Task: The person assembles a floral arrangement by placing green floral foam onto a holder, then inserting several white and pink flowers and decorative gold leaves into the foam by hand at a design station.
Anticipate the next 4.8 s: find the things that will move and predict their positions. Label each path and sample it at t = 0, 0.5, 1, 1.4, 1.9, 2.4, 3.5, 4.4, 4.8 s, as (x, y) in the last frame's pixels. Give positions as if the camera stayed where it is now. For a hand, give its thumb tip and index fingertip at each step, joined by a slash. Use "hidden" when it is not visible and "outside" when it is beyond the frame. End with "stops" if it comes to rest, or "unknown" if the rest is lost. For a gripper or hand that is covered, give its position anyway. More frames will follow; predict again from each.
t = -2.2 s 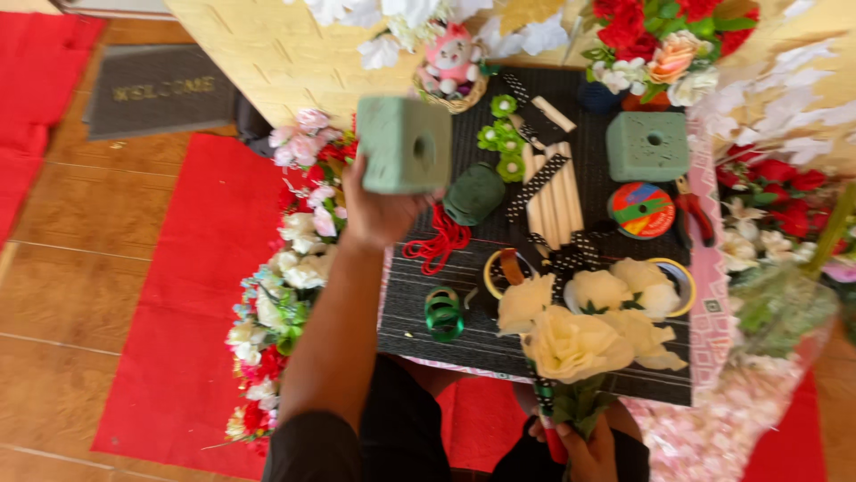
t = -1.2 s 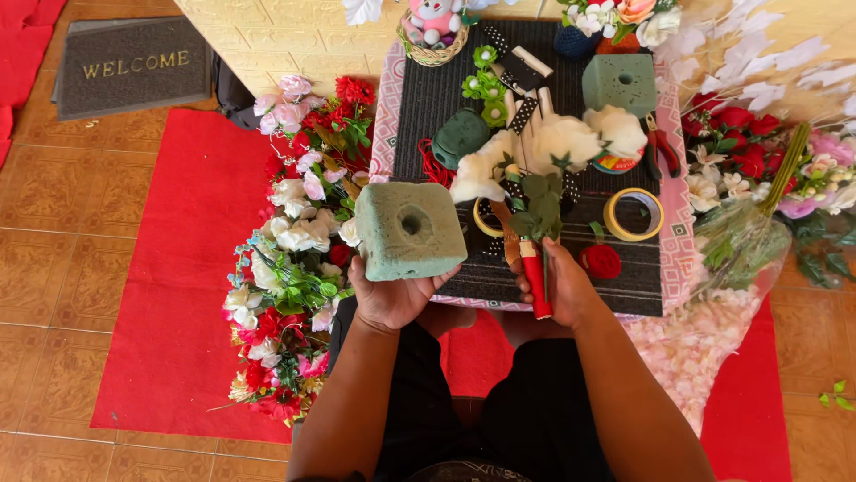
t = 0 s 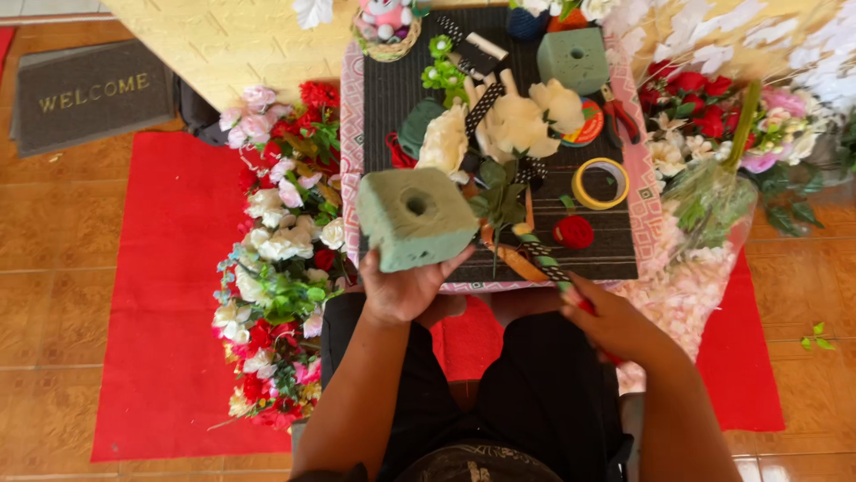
green floral foam block: (416, 217) (419, 199) (420, 223) (417, 224) (427, 210) (422, 213) (451, 229) stops
ribbon-wrapped holder stick with red handle: (562, 284) (498, 330) (493, 337) (493, 341) (491, 331) (487, 341) (502, 340) (514, 323) (516, 322)
left hand: (367, 249)/(414, 198) (362, 223)/(418, 176) (371, 261)/(381, 163) (374, 262)/(378, 158) (381, 251)/(393, 148) (375, 258)/(390, 144) (371, 272)/(395, 125) (408, 215)/(421, 175) (425, 215)/(434, 177)
right hand: (567, 311)/(567, 280) (521, 381)/(514, 322) (513, 389)/(509, 332) (510, 387)/(507, 330) (504, 378)/(506, 322) (504, 384)/(496, 323) (516, 384)/(515, 324) (525, 364)/(527, 310) (523, 362)/(529, 311)

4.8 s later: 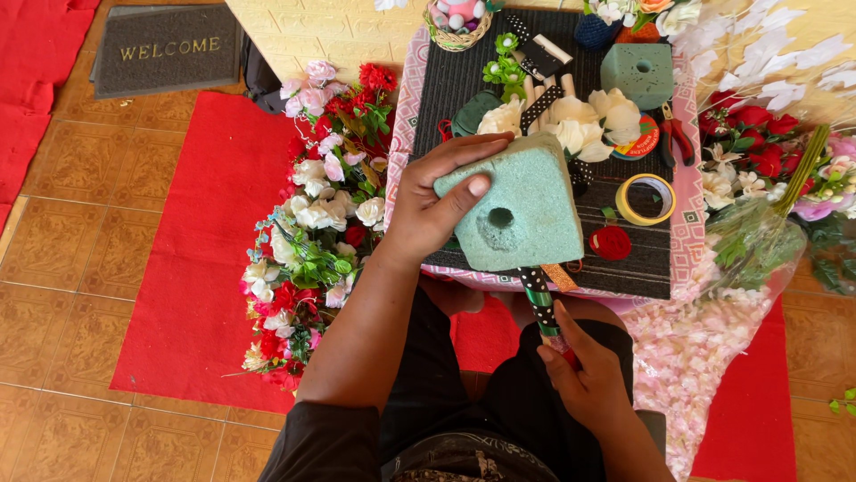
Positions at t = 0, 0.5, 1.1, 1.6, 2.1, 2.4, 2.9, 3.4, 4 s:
green floral foam block: (512, 204) (507, 205) (505, 209) (516, 178) (511, 204) (539, 152) (485, 145) (454, 174) (428, 198)
ribbon-wrapped holder stick with red handle: (544, 313) (539, 312) (538, 320) (544, 291) (521, 293) (518, 263) (471, 250) (451, 267) (445, 286)
bunch of cream roses: (567, 130) (567, 130) (567, 130) (567, 130) (567, 130) (567, 130) (580, 152) (588, 142) (711, 182)
left hand: (489, 180)/(503, 147) (484, 180)/(498, 146) (483, 185)/(501, 151) (494, 148)/(498, 85) (482, 198)/(474, 110) (508, 292)/(524, 225) (491, 254)/(498, 236) (457, 262)/(477, 253) (471, 286)/(473, 288)
right hand: (545, 353)/(559, 305) (540, 353)/(556, 305) (543, 355)/(549, 303) (544, 343)/(564, 267) (509, 320)/(507, 302) (497, 298)/(499, 298) (530, 236)/(543, 237) (556, 228)/(551, 227) (574, 250)/(566, 284)

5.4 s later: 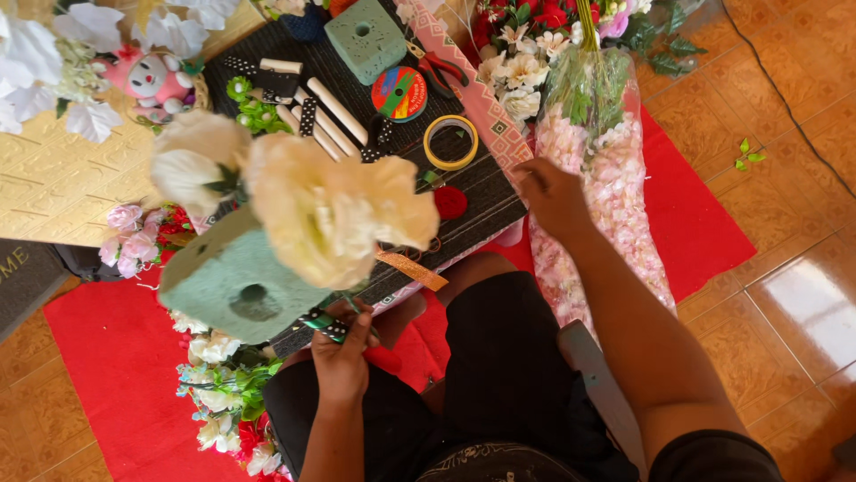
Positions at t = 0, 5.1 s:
right hand: (523, 177)/(515, 172) (590, 95)/(591, 93)

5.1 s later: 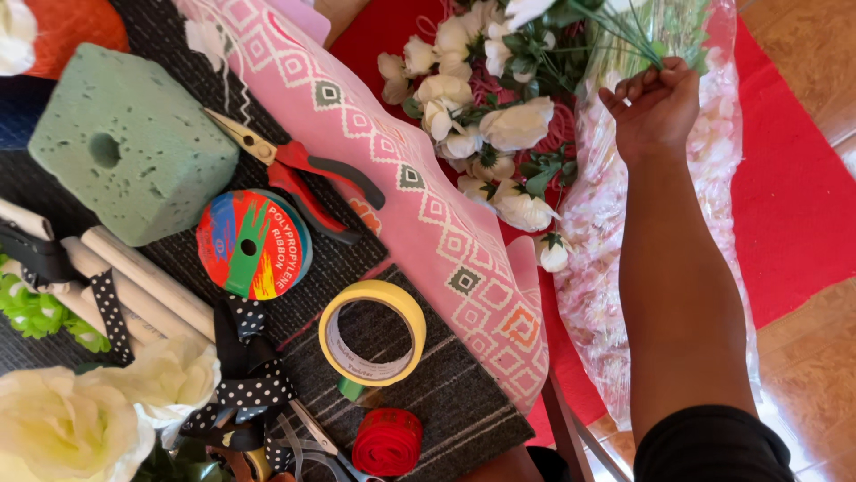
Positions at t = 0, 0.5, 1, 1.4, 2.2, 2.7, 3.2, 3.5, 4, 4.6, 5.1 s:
green floral foam block: hidden hidden (112, 475) outside outside outside outside outside outside outside outside
bunch of cream roses: hidden hidden (136, 389) outside outside stops
bunch of large white-pink flowers: (609, 13) (627, 9) outside (694, 18) outside outside outside hidden hidden hidden hidden
right hand: (661, 79)/(663, 73) (685, 69)/(674, 76) (649, 179)/(616, 173) (693, 332)/(648, 309) outside outside outside outside outside unknown

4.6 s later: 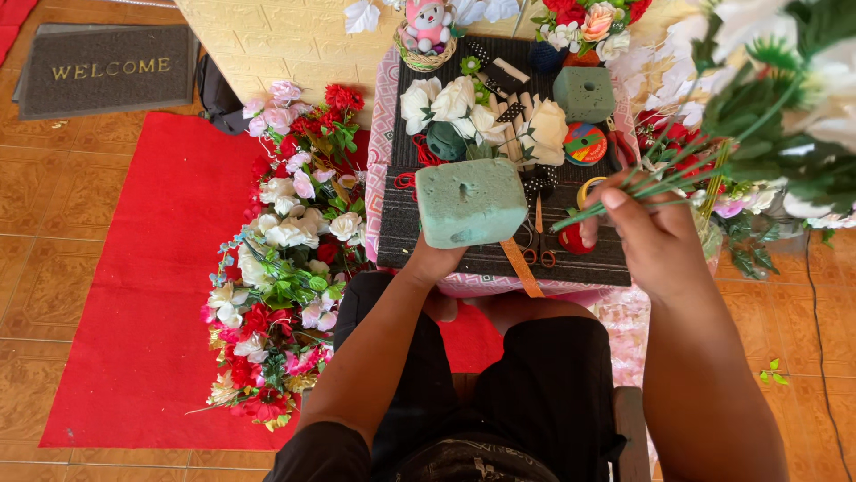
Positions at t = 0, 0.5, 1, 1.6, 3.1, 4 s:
green floral foam block: (469, 202) (483, 199) (465, 191) (491, 196) stops
bunch of large white-pink flowers: (769, 100) (773, 60) (750, 74) (770, 54) (706, 56) (714, 54)
left hand: (487, 226)/(495, 232) (504, 226)/(510, 222) (498, 233)/(504, 218) (506, 238)/(509, 211) (505, 248)/(499, 197) (461, 264)/(423, 154)
right hand: (606, 193)/(589, 206) (618, 151)/(605, 170) (608, 176)/(614, 166) (615, 139)/(598, 149) (571, 134)/(562, 156) (573, 138)/(560, 161)

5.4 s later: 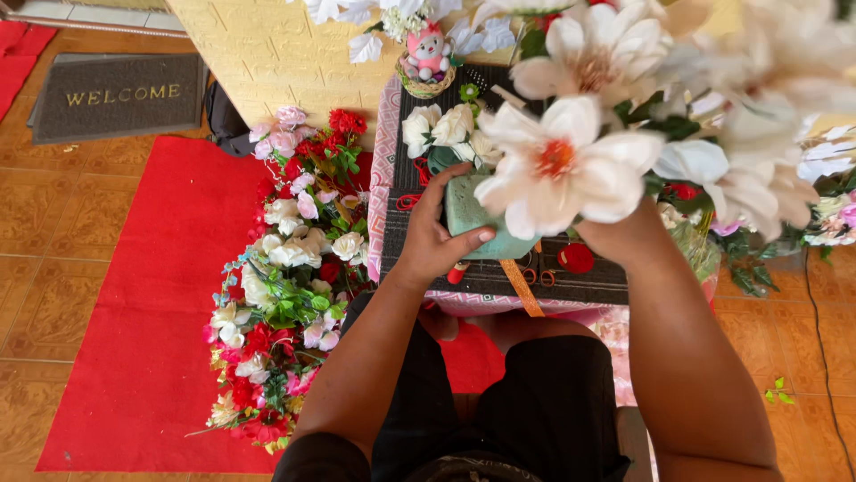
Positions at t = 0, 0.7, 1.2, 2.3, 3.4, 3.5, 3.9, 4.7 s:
green floral foam block: (487, 218) (491, 214) (492, 216) (476, 212) (445, 227) (423, 226) (506, 196) (546, 251)
ribbon-wrapped holder stick with red handle: (457, 272) (457, 269) (458, 270) (471, 268) (457, 269) (462, 266) (482, 255) (525, 304)
bunch of cream roses: (452, 134) (452, 134) (452, 134) (452, 134) (452, 134) (452, 134) (452, 134) (502, 148)
bunch of large white-pink flowers: (649, 127) (654, 130) (651, 137) (522, 134) (454, 146) (425, 142) (587, 90) (618, 131)
left hand: (492, 235)/(465, 169) (485, 227)/(457, 163) (484, 227)/(459, 164) (455, 218)/(440, 179) (433, 237)/(425, 249) (433, 250)/(394, 192) (392, 193)/(405, 158) (487, 214)/(473, 210)
right hand: (543, 176)/(534, 180) (532, 189)/(524, 181) (531, 199)/(523, 182) (623, 243)/(622, 236) (452, 273)/(463, 283) (445, 265)/(465, 292) (472, 260)/(485, 269) (513, 312)/(515, 310)

